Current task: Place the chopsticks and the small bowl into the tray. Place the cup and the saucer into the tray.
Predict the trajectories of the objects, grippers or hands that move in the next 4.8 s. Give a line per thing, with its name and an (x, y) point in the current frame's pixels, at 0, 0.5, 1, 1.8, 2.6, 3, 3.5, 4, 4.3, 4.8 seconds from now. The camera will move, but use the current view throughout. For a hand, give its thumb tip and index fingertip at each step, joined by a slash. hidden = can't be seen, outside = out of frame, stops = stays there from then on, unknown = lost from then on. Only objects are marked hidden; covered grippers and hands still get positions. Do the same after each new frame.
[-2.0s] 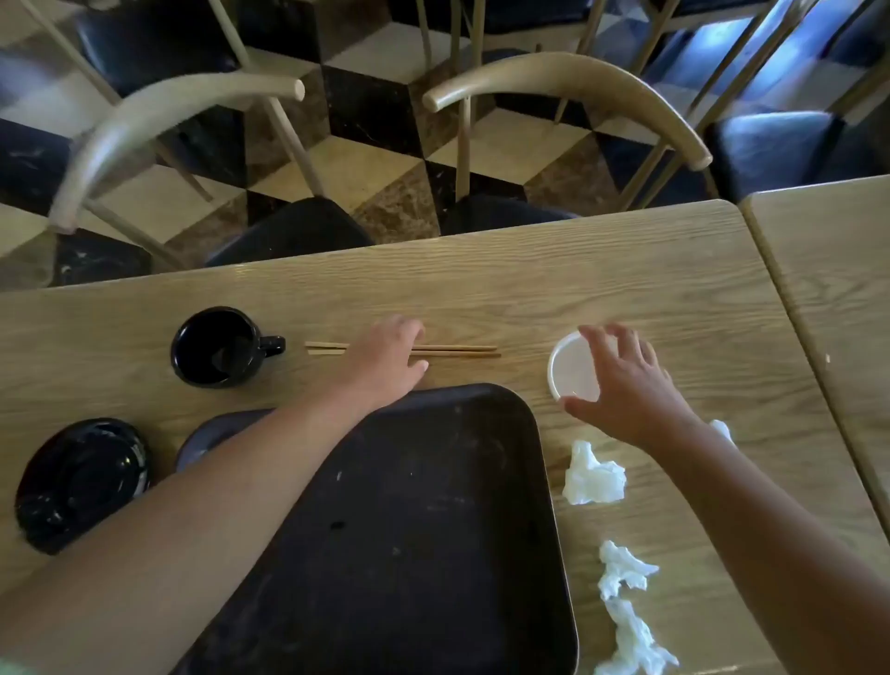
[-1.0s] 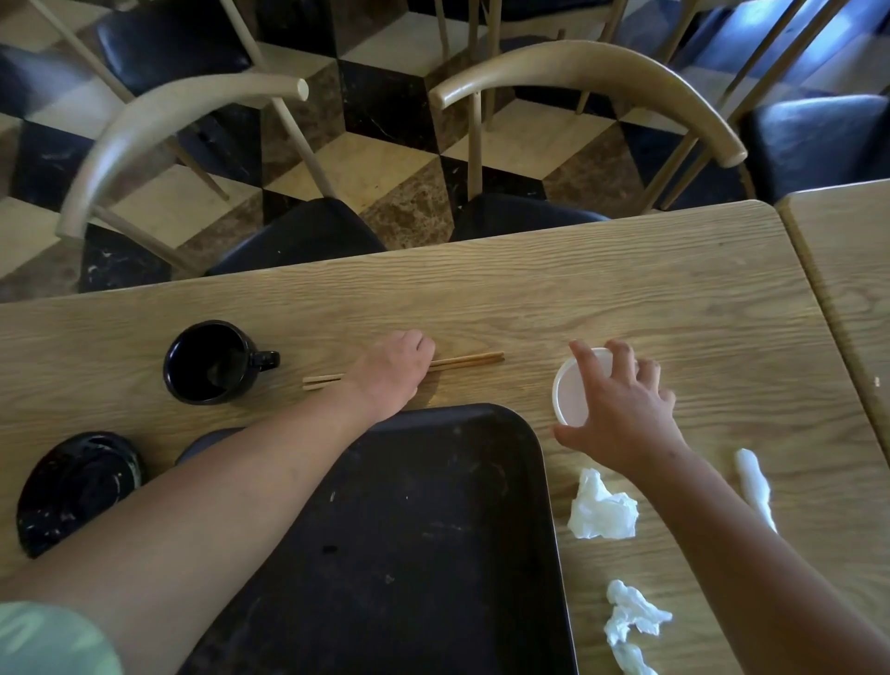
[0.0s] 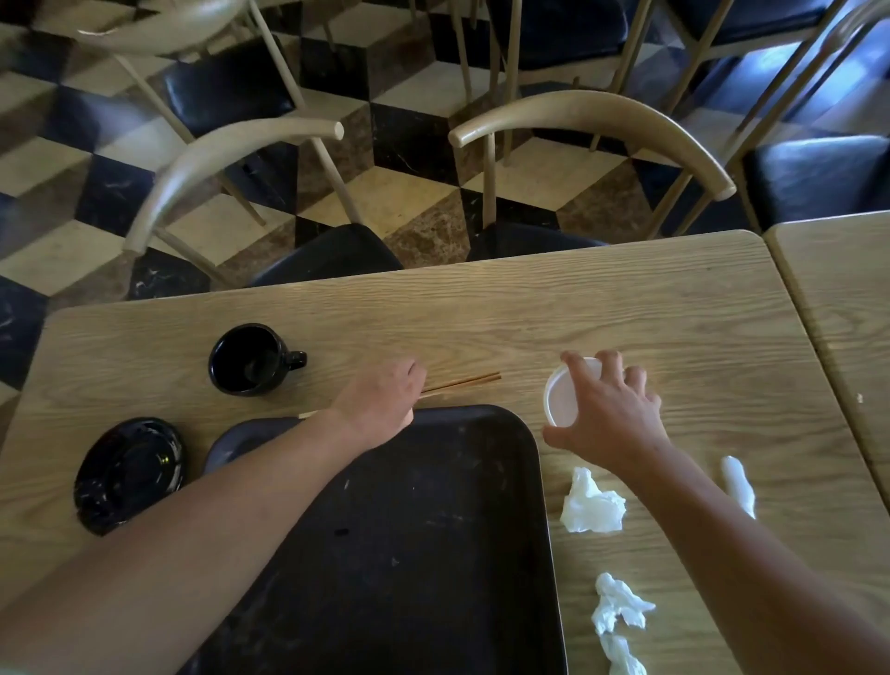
pair of wooden chopsticks: (403, 395) (364, 446) (350, 461) (357, 439) (361, 429) stops
small white bowl: (581, 397) (538, 446) (499, 485) (487, 489) (489, 469) (499, 464) (505, 472) stops
left hand: (394, 403)/(406, 397) (358, 449)/(372, 446) (352, 468)/(365, 448) (337, 467)/(358, 440) (335, 446)/(360, 430) (336, 443)/(363, 427) (342, 459)/(367, 423) (275, 533)/(277, 508) (158, 590)/(158, 593) (44, 563)/(52, 559)
right hand: (538, 437)/(564, 355) (488, 484)/(526, 397) (448, 522)/(487, 431) (437, 525)/(475, 434) (446, 506)/(474, 420) (454, 501)/(483, 415) (447, 498)/(486, 412) (413, 512)/(431, 486) (354, 525)/(357, 519) (303, 405)/(293, 408)

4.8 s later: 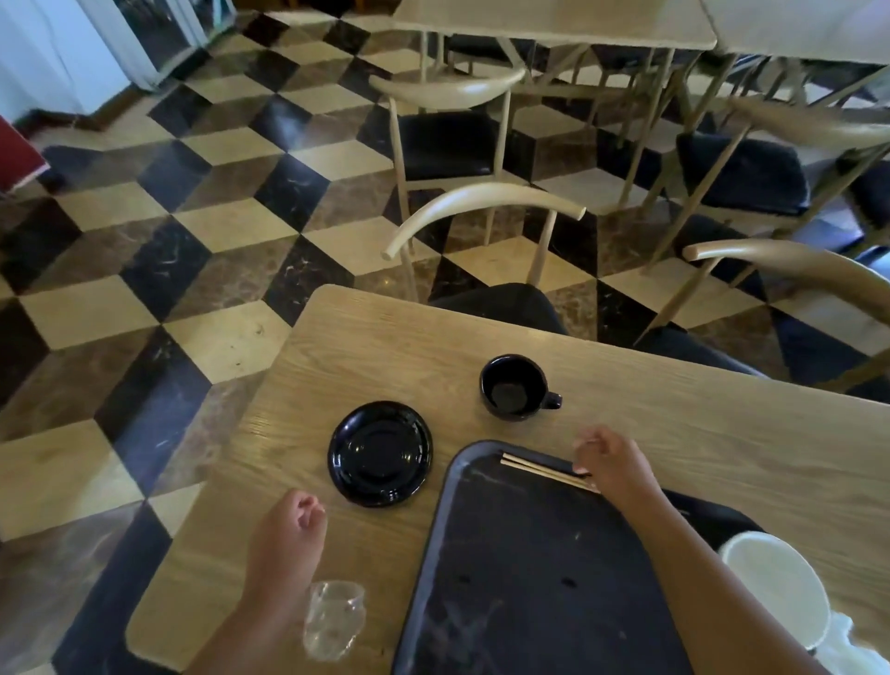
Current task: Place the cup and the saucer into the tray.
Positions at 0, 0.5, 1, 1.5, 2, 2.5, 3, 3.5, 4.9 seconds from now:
black cup with handle: (513, 387) (513, 387) (512, 386) (505, 380) (556, 391) (629, 457) (652, 512) (590, 522) (525, 525)
black saucer: (380, 454) (380, 454) (383, 450) (386, 447) (391, 452) (436, 493) (496, 533) (510, 533) (508, 529)
left hand: (318, 507)/(318, 504) (331, 477)/(336, 478) (344, 473)/(343, 472) (356, 473)/(352, 466) (366, 487)/(367, 473) (407, 537)/(408, 514) (459, 564)/(460, 542) (472, 553)/(470, 540) (464, 530)/(454, 533)
right hand: (582, 448)/(570, 447) (547, 413)/(546, 397) (531, 415)/(535, 424) (533, 394)/(525, 407) (586, 412)/(574, 423) (659, 494)/(648, 517) (681, 552)/(667, 574) (628, 562)/(602, 572) (575, 546)/(572, 577)

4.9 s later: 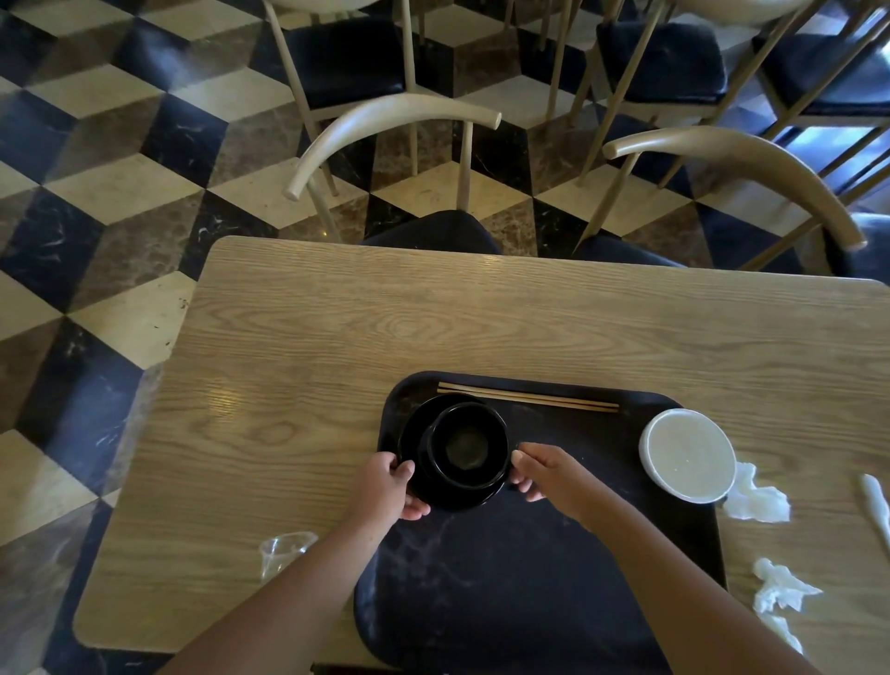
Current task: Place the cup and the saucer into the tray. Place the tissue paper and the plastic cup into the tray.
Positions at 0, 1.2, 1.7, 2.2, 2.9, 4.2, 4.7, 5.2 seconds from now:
black cup with handle: (466, 445) (450, 443) stops
clear plastic cup: (286, 555) (286, 555) (286, 555) (286, 555) (286, 555) (309, 576) (338, 550) (407, 556)
small crumpled white tissue: (783, 586) (783, 586) (783, 586) (783, 586) (783, 586) (783, 586) (783, 586) (765, 575)
long crumpled white tissue: (782, 632) (782, 632) (782, 632) (782, 632) (782, 632) (792, 657) (784, 658) (776, 659)
left hand: (410, 462)/(402, 466) (404, 461)/(405, 473) (392, 473)/(392, 463) (379, 525)/(388, 529) (305, 595)/(253, 571) (338, 599)/(289, 577) (384, 556)/(304, 526) (440, 565)/(380, 519)
right hand: (515, 454)/(515, 483) (496, 446)/(496, 474) (516, 458)/(502, 461) (592, 520)/(580, 528) (787, 636)/(796, 604) (792, 656)/(785, 644) (766, 594)/(798, 568) (763, 587)/(775, 587)

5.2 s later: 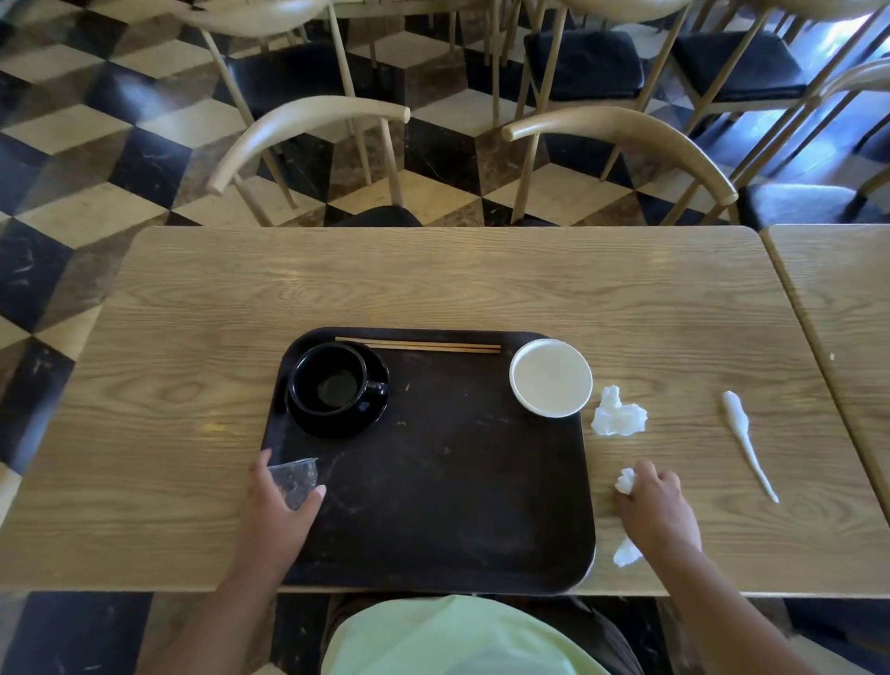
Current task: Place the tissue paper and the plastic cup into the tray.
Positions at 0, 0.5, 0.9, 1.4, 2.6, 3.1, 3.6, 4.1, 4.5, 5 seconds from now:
crumpled white tissue: (619, 415) (612, 402) (599, 409) (570, 453) (536, 460) stops
small crumpled white tissue: (627, 482) (606, 479) (588, 478) (566, 475) (527, 506) (527, 506) (547, 499) (659, 462) (750, 396) (721, 398)
long crumpled white tissue: (629, 550) (609, 485) (600, 472) (561, 537) (546, 549) stops
left hand: (324, 490)/(268, 452) (331, 496)/(279, 459) (332, 501)/(279, 455) (331, 505)/(281, 454) (367, 536)/(330, 464) (500, 505)/(481, 438) (529, 497)/(496, 429) (546, 484)/(494, 430) (542, 481)/(492, 430) (541, 478)/(493, 430)
right hand: (627, 493)/(636, 491) (613, 439)/(622, 390) (596, 424)/(599, 402) (563, 486)/(566, 447) (543, 529)/(557, 486) (513, 521)/(523, 493) (535, 502)/(539, 485) (657, 458)/(658, 445) (749, 398)/(747, 379) (727, 398)/(721, 396)

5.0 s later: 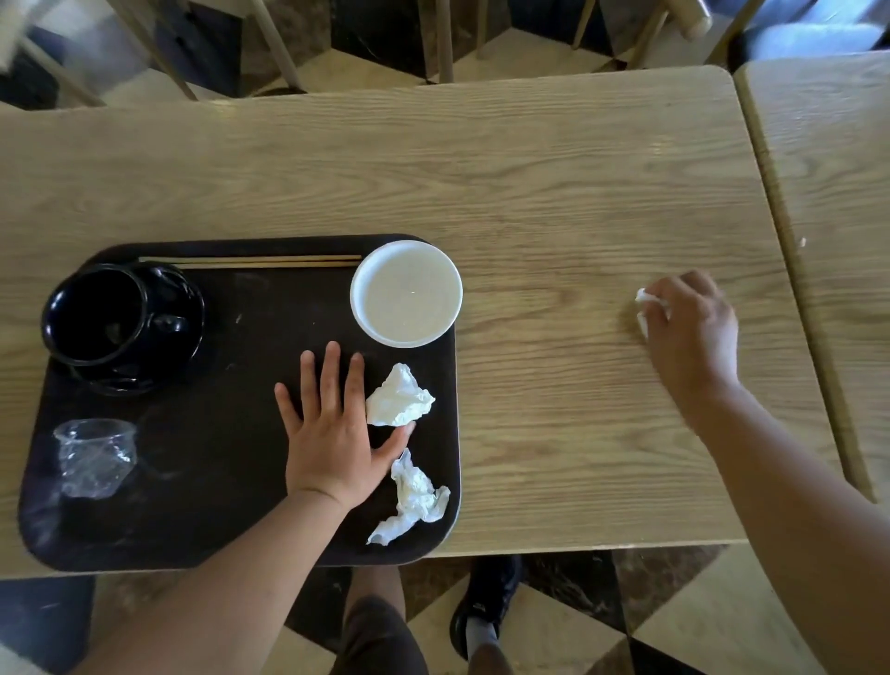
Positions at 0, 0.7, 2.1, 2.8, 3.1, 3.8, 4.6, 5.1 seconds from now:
small crumpled white tissue: (647, 308) (654, 387) (680, 394) (638, 415) (632, 574) (694, 277) (624, 464) (678, 271)
right hand: (653, 307)/(647, 304) (657, 384)/(648, 388) (692, 376)/(670, 366) (661, 406)/(649, 414) (648, 557)/(630, 563) (711, 286)/(706, 278) (652, 486)/(624, 471) (700, 292)/(681, 270)

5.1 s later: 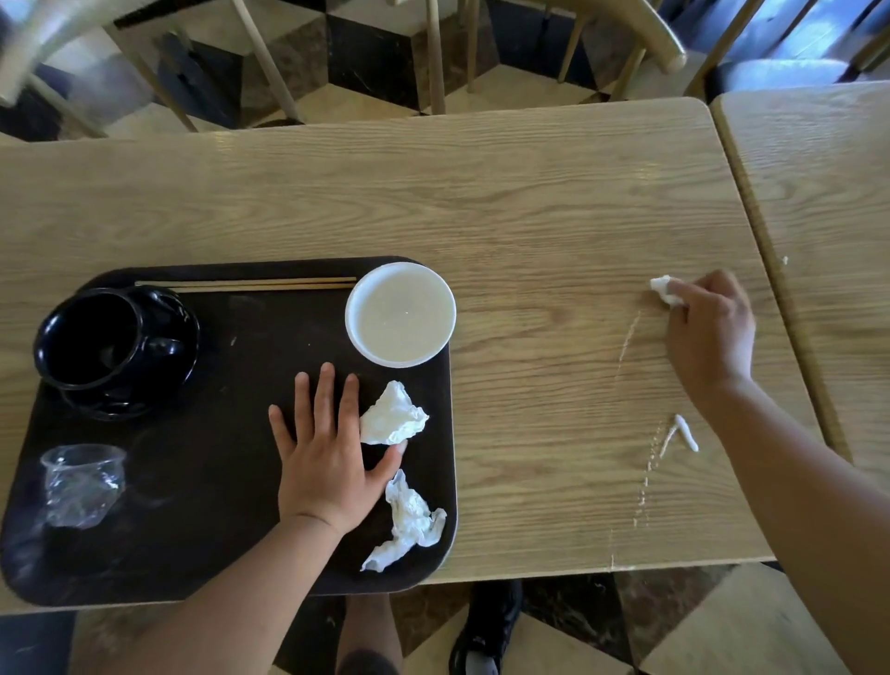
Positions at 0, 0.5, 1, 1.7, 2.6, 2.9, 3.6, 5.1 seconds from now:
small crumpled white tissue: (666, 290) (558, 561) (701, 356) (619, 553) (616, 598) (666, 375) (633, 307) (412, 461)
left hand: (398, 443)/(349, 388) (398, 440)/(349, 386) (399, 441)/(350, 385) (400, 441)/(350, 385) (400, 442)/(351, 386) (400, 443)/(350, 387) (395, 442)/(347, 386) (304, 500)/(307, 427)
right hand: (688, 310)/(670, 289) (580, 570)/(553, 552) (733, 374)/(710, 354) (648, 573)/(618, 545) (652, 620)/(620, 590) (689, 399)/(671, 376) (655, 319)/(631, 304) (426, 455)/(415, 445)

